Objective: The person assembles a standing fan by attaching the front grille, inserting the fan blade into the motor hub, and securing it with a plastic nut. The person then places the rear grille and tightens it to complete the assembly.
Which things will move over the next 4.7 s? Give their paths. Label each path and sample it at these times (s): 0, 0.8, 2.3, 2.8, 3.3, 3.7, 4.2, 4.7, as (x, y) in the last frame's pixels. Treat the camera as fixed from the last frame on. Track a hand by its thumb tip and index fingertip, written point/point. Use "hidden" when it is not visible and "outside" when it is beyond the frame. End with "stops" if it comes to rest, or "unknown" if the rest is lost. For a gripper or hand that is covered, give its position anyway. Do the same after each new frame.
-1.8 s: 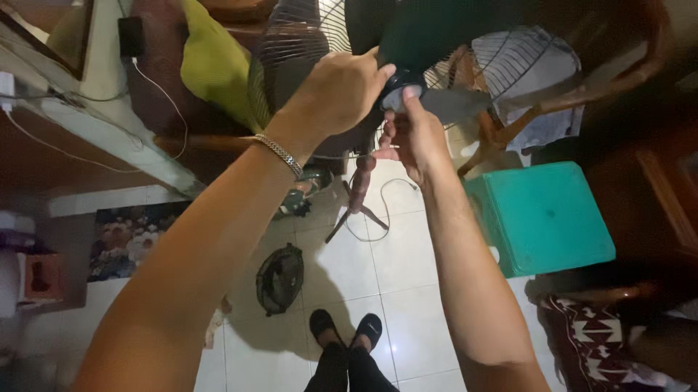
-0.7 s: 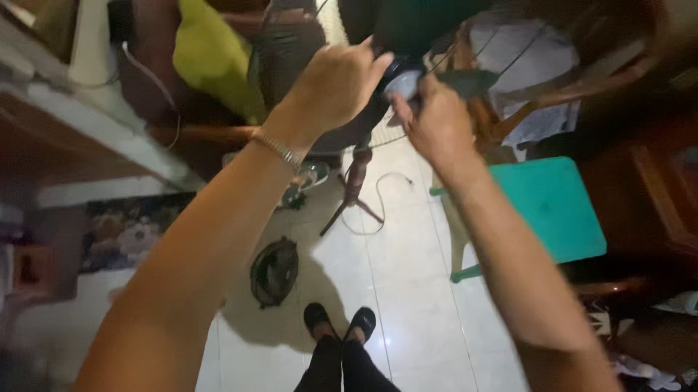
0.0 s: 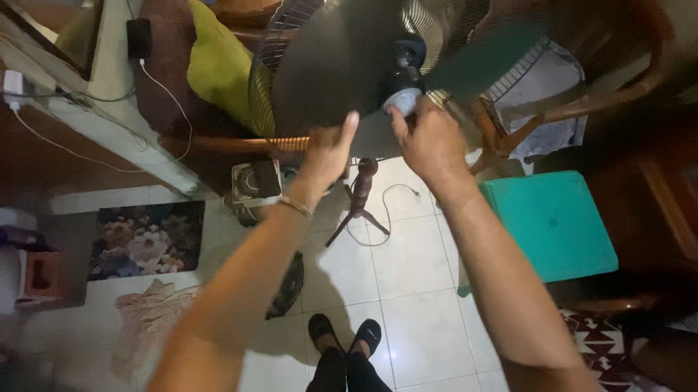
left hand: (355, 115)/(352, 142) (272, 118)/(248, 82) (364, 83)/(363, 119) (369, 75)/(364, 98) (365, 74)/(358, 113) (358, 76)/(354, 104) (362, 81)/(355, 116) (362, 83)/(359, 113)
right hand: (391, 108)/(413, 112) (426, 204)/(428, 190) (397, 96)/(403, 115) (402, 97)/(397, 115) (392, 97)/(417, 108) (412, 86)/(382, 118) (389, 100)/(414, 101) (392, 101)/(404, 109)

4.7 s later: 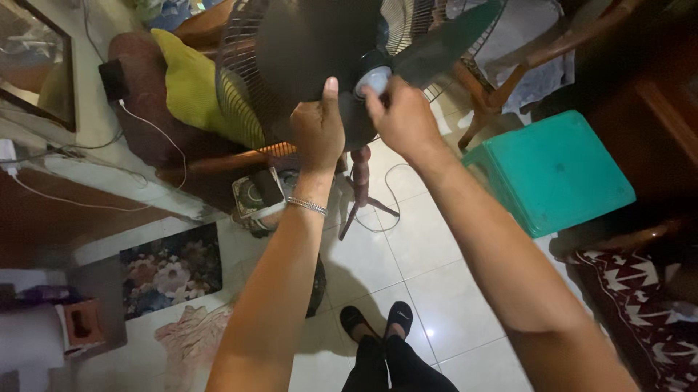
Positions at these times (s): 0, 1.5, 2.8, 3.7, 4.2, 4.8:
light grey plastic nut: (373, 82) (373, 85) (376, 84) (382, 93) (375, 87) (383, 90)
left hand: (331, 80)/(337, 109) (334, 85)/(338, 119) (339, 87)/(338, 118) (345, 89)/(339, 125) (340, 81)/(329, 117) (344, 80)/(333, 122)
right hand: (366, 90)/(379, 95) (374, 81)/(369, 110) (372, 85)/(373, 111) (381, 87)/(373, 113) (372, 102)/(377, 96) (386, 81)/(367, 117)

